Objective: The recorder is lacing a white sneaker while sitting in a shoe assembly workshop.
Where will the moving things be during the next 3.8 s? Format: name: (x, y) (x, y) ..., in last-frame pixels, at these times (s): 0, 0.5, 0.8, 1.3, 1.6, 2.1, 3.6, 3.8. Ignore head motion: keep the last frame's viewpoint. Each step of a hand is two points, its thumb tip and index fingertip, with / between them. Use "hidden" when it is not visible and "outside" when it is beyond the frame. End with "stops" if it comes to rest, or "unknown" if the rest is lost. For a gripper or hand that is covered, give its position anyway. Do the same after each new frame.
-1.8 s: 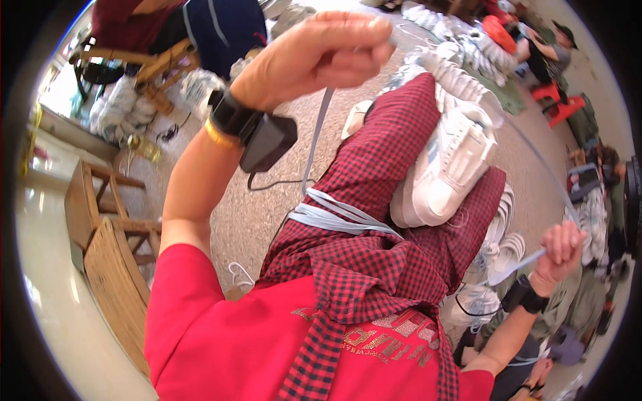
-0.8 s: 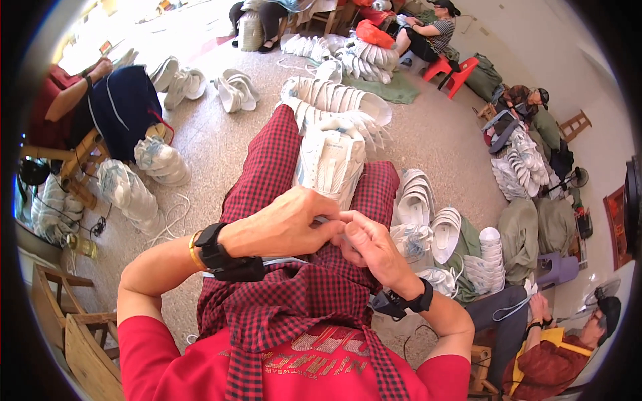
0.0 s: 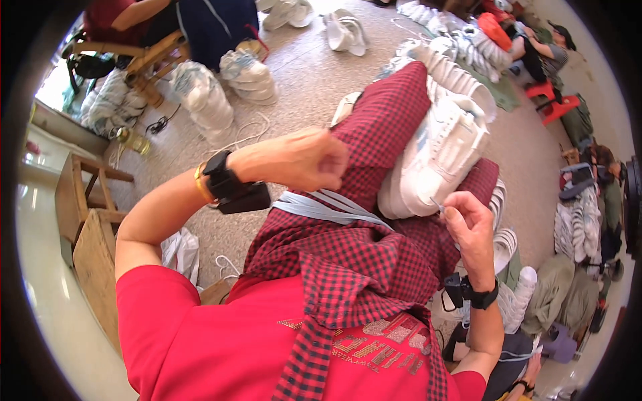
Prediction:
light blue shoelace: (441, 210) (433, 206) (435, 206) (453, 206) (458, 185) (449, 172) (377, 130) (427, 157)
bundle of light blue shoelaces: (326, 208) (328, 182) (337, 193) (373, 212) stops
left hand: (333, 190)/(329, 179) (299, 141)/(296, 153) (310, 176)/(305, 175) (319, 135)/(334, 123) (420, 155)/(421, 152) (421, 157)/(416, 150) (75, 67)/(74, 67) outside
right hand: (446, 208)/(443, 207) (436, 206)/(431, 198) (436, 211)/(432, 202) (440, 197)/(439, 197) (450, 178)/(449, 178) (447, 170)/(448, 172) (457, 186)/(465, 175) (463, 202)/(471, 193)

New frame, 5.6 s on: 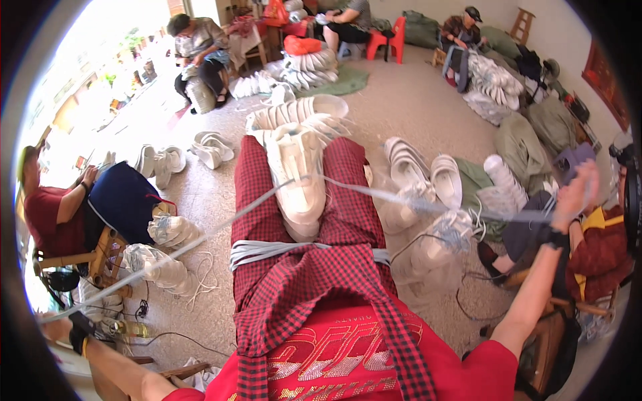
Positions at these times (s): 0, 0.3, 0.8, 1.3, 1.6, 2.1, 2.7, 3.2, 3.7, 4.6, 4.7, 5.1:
light blue shoelace: (309, 177) (293, 181) (296, 186) (295, 186) (295, 186) (293, 192) (315, 195) (313, 196) (311, 193) (319, 201) (322, 203) (320, 208)
left hand: (43, 297)/(42, 294) (127, 191)/(125, 179) (273, 179)/(271, 181) (267, 187)/(266, 189) (268, 189)/(268, 189) (278, 194)/(276, 193) (282, 191)/(286, 181) (276, 195)/(284, 183) (279, 192)/(282, 186) (287, 183)/(283, 186) stops
right hand: (577, 165)/(578, 157) (385, 154)/(383, 148) (314, 185)/(314, 182) (315, 181)/(318, 177) (313, 183)/(315, 177) (311, 186)/(309, 181) (312, 176)/(301, 172) (319, 188)/(310, 182) (319, 190)/(318, 181) (302, 164)/(306, 165) (301, 166)/(306, 164) (311, 178)/(313, 172)

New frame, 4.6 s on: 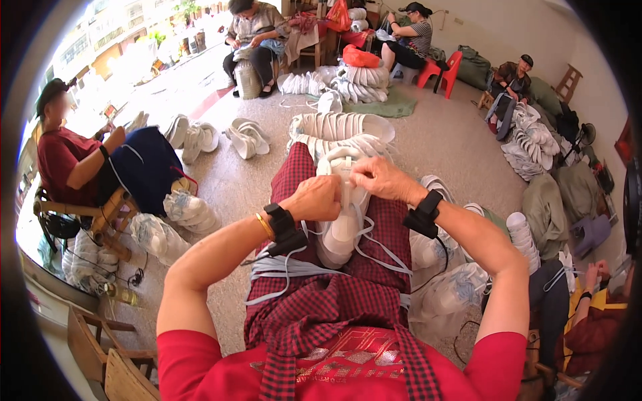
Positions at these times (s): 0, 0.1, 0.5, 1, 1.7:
light blue shoelace: (361, 229) (363, 232) (359, 236) (359, 221) (364, 205)
left hand: (333, 201)/(328, 202) (334, 200)/(330, 200) (333, 203)/(326, 202) (338, 181)/(340, 189) (350, 150)/(355, 156)
right hand: (356, 188)/(358, 189) (354, 189)/(358, 188) (359, 203)/(362, 198) (365, 161)/(362, 169) (369, 147)/(364, 146)

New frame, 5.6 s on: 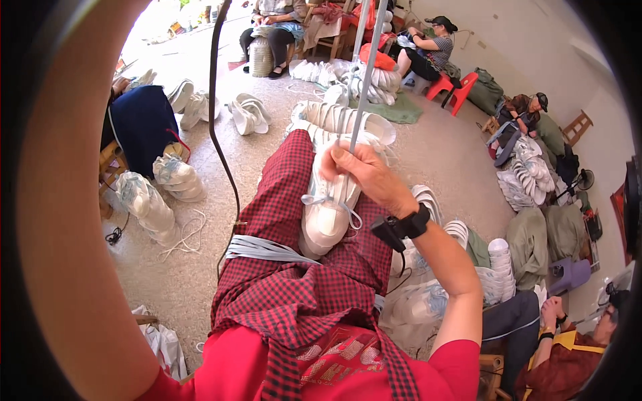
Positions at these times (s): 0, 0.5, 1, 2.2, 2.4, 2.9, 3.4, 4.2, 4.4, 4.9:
light blue shoelace: (341, 195) (339, 197) (338, 197) (346, 170) (358, 167) (348, 191) (331, 196) (336, 195) (341, 195) (396, 273)
right hand: (339, 154)/(335, 165) (350, 128)/(349, 140) (341, 136)/(342, 148) (342, 49)/(338, 59) (359, 61)/(343, 74) (530, 84)/(518, 92) (437, 226)/(439, 229) (438, 206)/(433, 200) (516, 219)/(512, 211) (591, 277)/(595, 268)

